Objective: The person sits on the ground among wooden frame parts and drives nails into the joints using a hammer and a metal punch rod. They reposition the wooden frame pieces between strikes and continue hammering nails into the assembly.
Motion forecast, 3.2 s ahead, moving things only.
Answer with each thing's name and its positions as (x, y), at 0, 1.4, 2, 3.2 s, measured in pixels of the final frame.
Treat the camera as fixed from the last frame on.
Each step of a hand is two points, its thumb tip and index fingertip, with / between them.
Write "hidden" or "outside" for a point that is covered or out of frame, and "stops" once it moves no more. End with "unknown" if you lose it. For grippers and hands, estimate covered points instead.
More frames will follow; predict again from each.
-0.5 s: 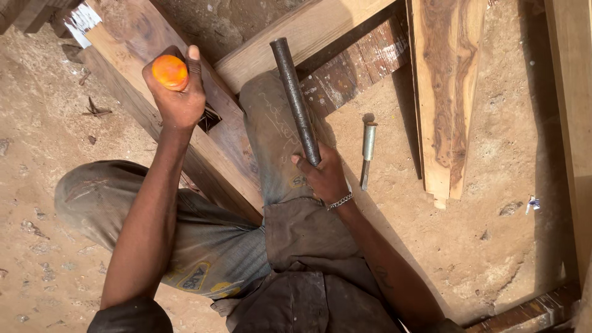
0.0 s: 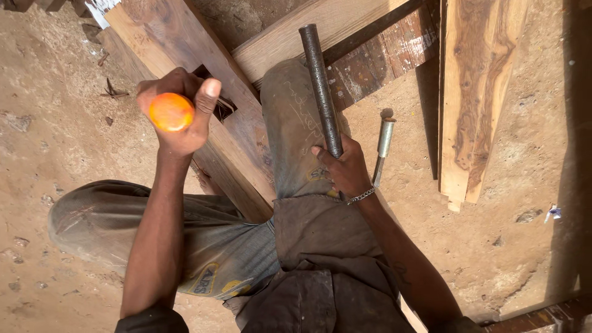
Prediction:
orange-handled chisel: (176, 111) (153, 105) (148, 98) (181, 104)
thick dark metal rod: (322, 94) (121, 98) (141, 119) (155, 70)
left hand: (219, 83)/(197, 108) (190, 73)/(178, 89) (181, 95)/(166, 104) (216, 93)/(183, 79)
right hand: (314, 150)/(323, 152) (210, 139)/(231, 110) (205, 146)/(229, 116) (258, 143)/(271, 131)

